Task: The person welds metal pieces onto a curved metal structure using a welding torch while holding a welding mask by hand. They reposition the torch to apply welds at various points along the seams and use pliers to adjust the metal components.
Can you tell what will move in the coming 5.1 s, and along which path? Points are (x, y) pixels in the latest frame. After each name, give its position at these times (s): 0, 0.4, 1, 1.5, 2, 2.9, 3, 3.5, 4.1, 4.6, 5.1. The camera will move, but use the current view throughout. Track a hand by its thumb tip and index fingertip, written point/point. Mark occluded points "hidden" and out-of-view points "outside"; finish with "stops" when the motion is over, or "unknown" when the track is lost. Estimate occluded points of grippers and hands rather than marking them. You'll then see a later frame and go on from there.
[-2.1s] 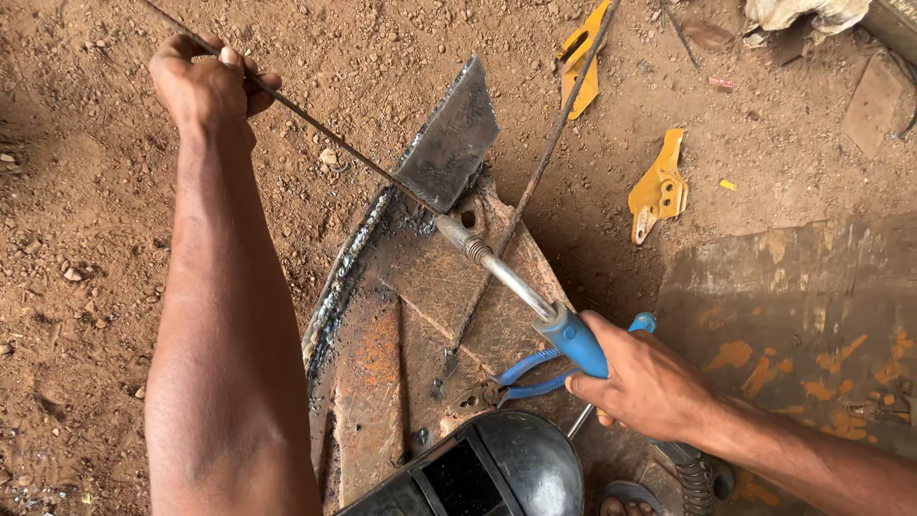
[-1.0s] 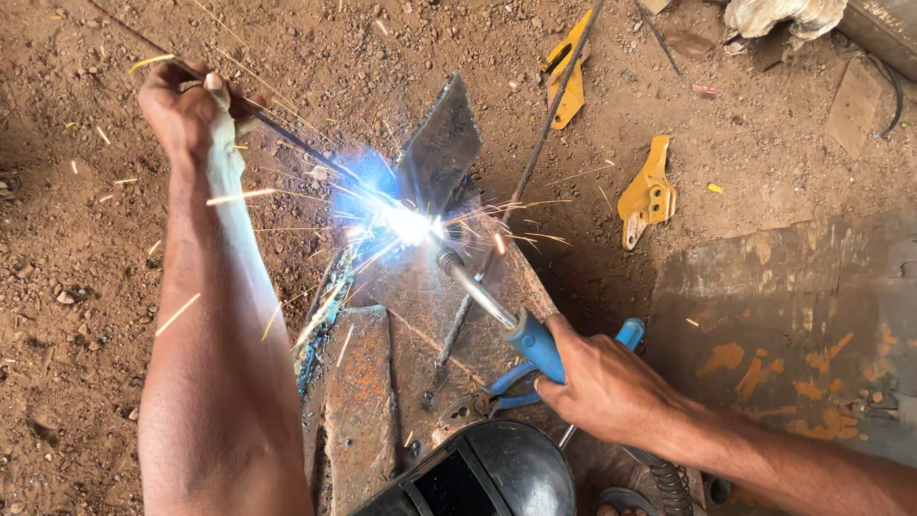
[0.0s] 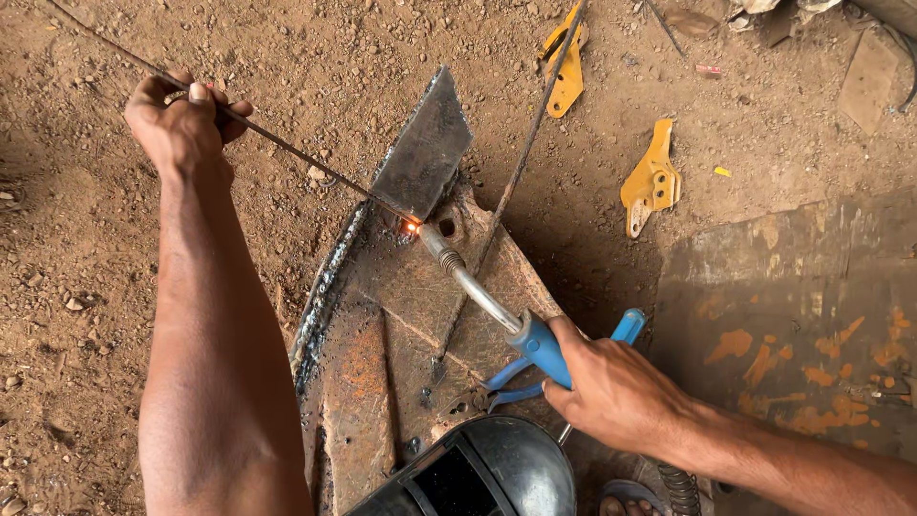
welding torch with blue handle: (533, 340) (527, 339) (531, 342) (526, 350) (528, 342) (529, 337) (529, 337) (528, 339) (530, 346) (543, 332) (638, 266)
black handheld welding mask: (461, 479) (461, 479) (461, 479) (461, 479) (461, 479) (461, 479) (461, 479) (461, 479) (461, 479) (461, 479) (434, 492)
long thin metal rod: (238, 118) (246, 119) (253, 122) (255, 115) (251, 113) (254, 113) (254, 113) (251, 117) (246, 111) (207, 117) hidden
left hand: (193, 89)/(187, 75) (195, 92)/(190, 76) (199, 87)/(199, 77) (199, 86)/(195, 71) (201, 87)/(195, 72) (201, 85)/(195, 70) (192, 82)/(194, 71) (192, 96)/(190, 76) (197, 84)/(190, 69) (191, 94)/(184, 85) outside
right hand: (553, 385)/(561, 336) (550, 387)/(556, 344) (551, 387)/(559, 345) (548, 394)/(545, 320) (552, 390)/(550, 323) (552, 383)/(557, 339) (549, 384)/(558, 341) (545, 383)/(557, 336) (553, 394)/(554, 336) (551, 377)/(569, 340) (637, 306)/(589, 277)

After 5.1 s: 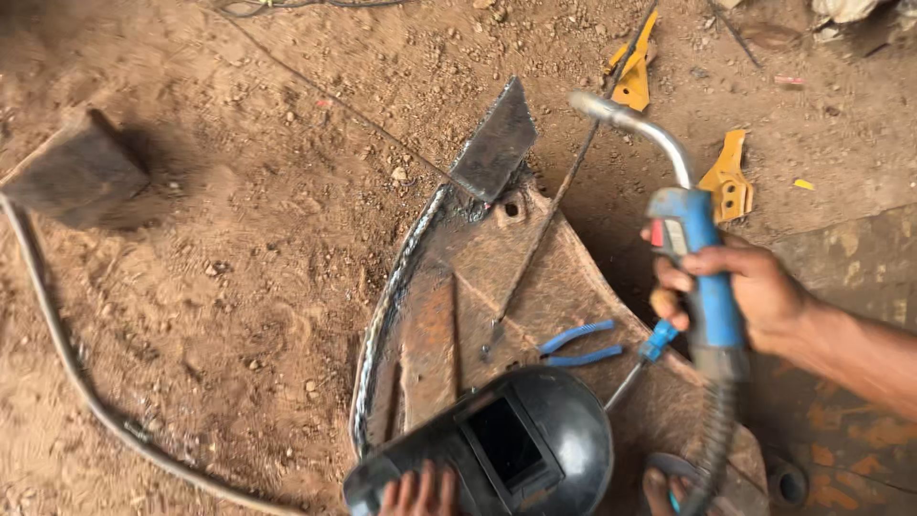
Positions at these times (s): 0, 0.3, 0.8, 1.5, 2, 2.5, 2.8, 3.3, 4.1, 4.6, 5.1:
welding torch with blue handle: (693, 229) (623, 264) (499, 289) (488, 284) (488, 287) (490, 292) (488, 287) (481, 287) (454, 295) (452, 294) (457, 308)
black handheld welding mask: (484, 450) (465, 454) (110, 182) (291, 174) (395, 241) (410, 249) (408, 244) (253, 143) (262, 150) (349, 191) (423, 236)
left hand: (445, 487)/(444, 472) (399, 497)/(386, 485) (175, 219)/(125, 241) (296, 215)/(261, 211) (362, 266)/(328, 243) (376, 276)/(339, 248) (369, 268)/(332, 240) (280, 192)/(255, 201) (276, 182)/(228, 188) (318, 219)/(277, 204) (381, 250)/(341, 215)
right hand: (688, 261)/(648, 243) (622, 309)/(607, 278) (522, 329)/(523, 284) (523, 322)/(519, 292) (514, 322)/(517, 283) (508, 322)/(520, 305) (509, 324)/(520, 287) (521, 327)/(508, 298) (454, 317)/(474, 308) (455, 316)/(474, 315) (461, 311)/(468, 312)

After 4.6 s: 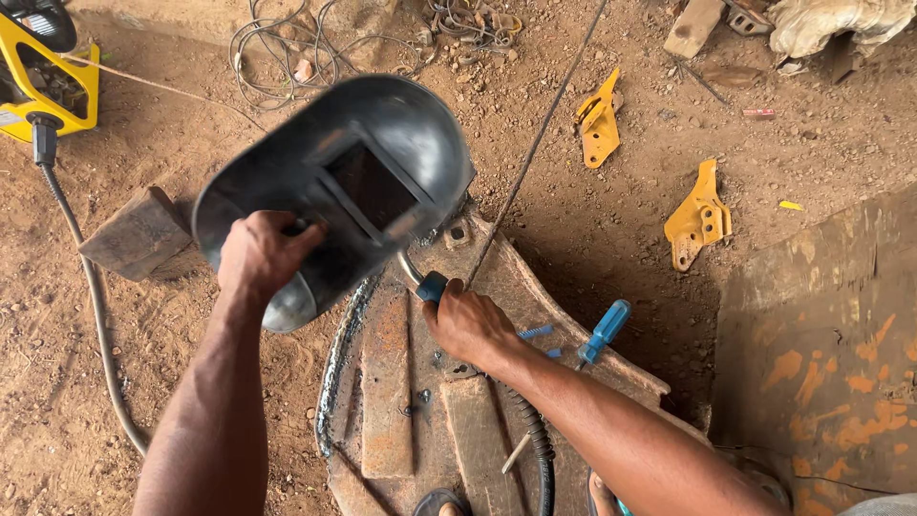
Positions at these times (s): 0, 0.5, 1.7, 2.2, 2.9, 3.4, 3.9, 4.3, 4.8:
welding torch with blue handle: (433, 287) (441, 302) (454, 289) (627, 190) (569, 272) (552, 273) (579, 287) (579, 286) hidden
black handheld welding mask: (334, 198) (387, 224) (292, 177) (305, 187) (304, 211) (387, 241) (413, 256) (416, 261) (421, 263)
left hand: (321, 228)/(295, 224) (366, 246)/(340, 227) (295, 206)/(274, 215) (305, 215)/(285, 223) (306, 237)/(283, 240) (368, 260)/(347, 248) (395, 276)/(371, 256) (396, 277)/(374, 259) (402, 280)/(379, 262)
right hand: (435, 303)/(454, 305) (443, 303)/(453, 306) (451, 305)/(466, 320) (632, 238)/(613, 197) (596, 294)/(583, 258) (586, 292)/(574, 266) (585, 287)/(597, 288) (582, 291)/(589, 286) (580, 292)/(577, 289)

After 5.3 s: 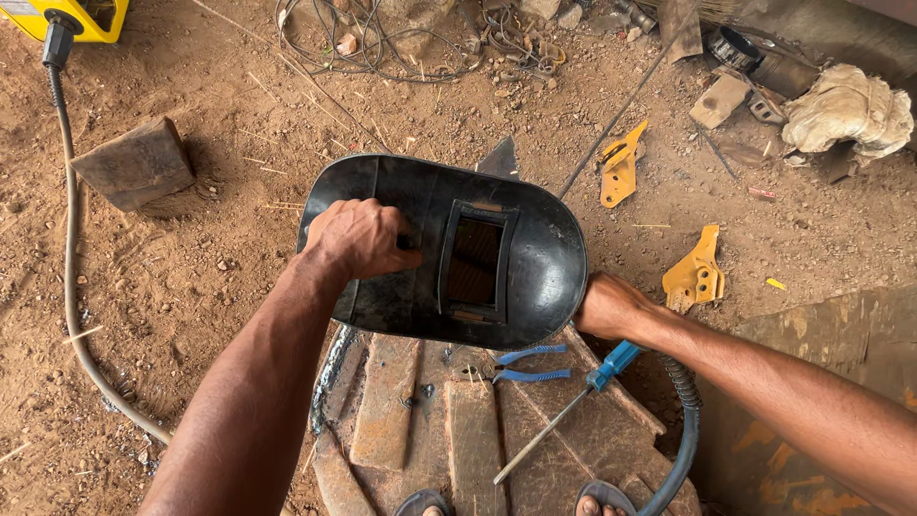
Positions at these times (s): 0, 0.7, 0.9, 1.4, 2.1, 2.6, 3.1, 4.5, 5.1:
black handheld welding mask: (443, 251) (433, 235) (375, 175) (343, 167) (376, 183) (438, 233) (441, 241) (441, 250) (443, 251)
left hand: (421, 262)/(400, 241) (408, 246)/(385, 230) (371, 201)/(336, 197) (344, 186)/(313, 190) (366, 202)/(333, 194) (414, 249)/(387, 224) (419, 256)/(393, 231) (421, 261)/(397, 237) (421, 262)/(396, 239)
right hand: (575, 311)/(576, 309) (575, 305)/(575, 299) (586, 318)/(574, 287) (592, 322)/(586, 301) (591, 317)/(587, 295) (586, 311)/(588, 301) (581, 306)/(596, 315) (578, 307)/(584, 312) (580, 307)/(584, 311)

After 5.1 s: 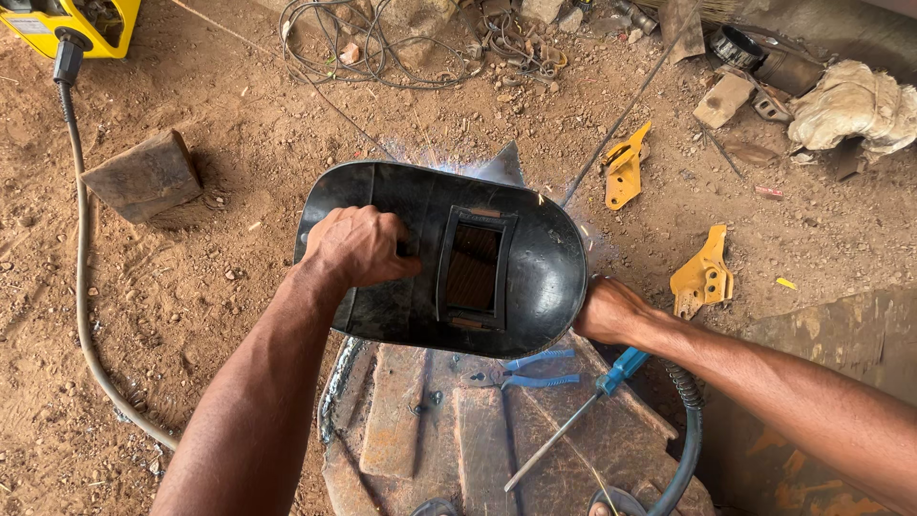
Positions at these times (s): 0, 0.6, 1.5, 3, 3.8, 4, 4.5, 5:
black handheld welding mask: (440, 258) (340, 165) (400, 208) (443, 248) (430, 243) (369, 184) (333, 171) (329, 171)
left hand: (418, 270)/(393, 248) (343, 191)/(309, 196) (375, 230)/(351, 216) (416, 265)/(387, 240) (402, 255)/(381, 235) (361, 213)/(334, 210) (329, 194)/(303, 204) (328, 195)/(297, 208)
right hand: (579, 309)/(583, 314) (581, 322)/(575, 298) (577, 317)/(574, 286) (572, 308)/(578, 314) (573, 312)/(576, 304) (575, 317)/(569, 287) (580, 325)/(575, 303) (582, 318)/(577, 294)

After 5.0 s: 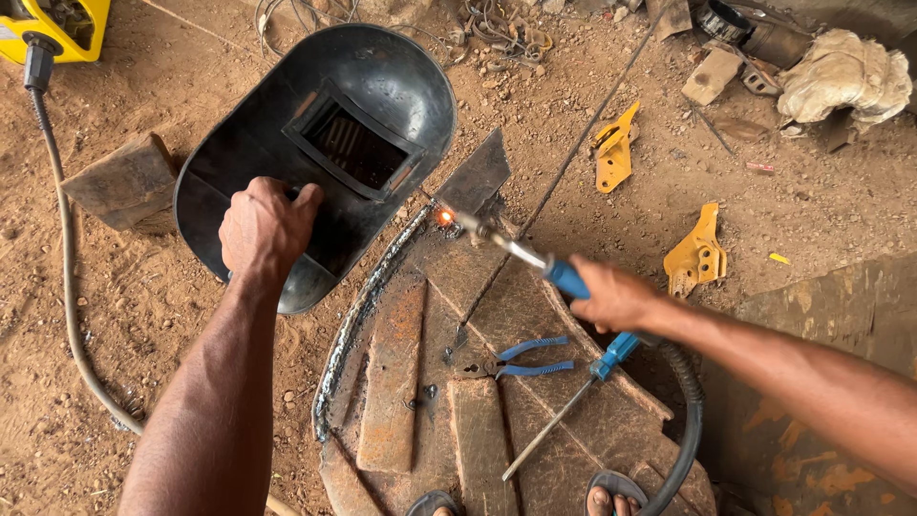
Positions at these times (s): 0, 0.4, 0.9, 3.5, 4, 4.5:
welding torch with blue handle: (565, 278) (578, 105) (463, 113) (610, 316) (442, 258) (242, 199)
black handheld welding mask: (317, 165) (227, 184) outside hidden (173, 235) (143, 80)
left hand: (317, 190)/(287, 204) (242, 212)/(222, 233) outside unknown
right hand: (581, 302)/(576, 278) (556, 132)/(544, 118) (438, 100)/(434, 102) (544, 307)/(583, 274) (418, 262)/(453, 232) (223, 186)/(266, 177)

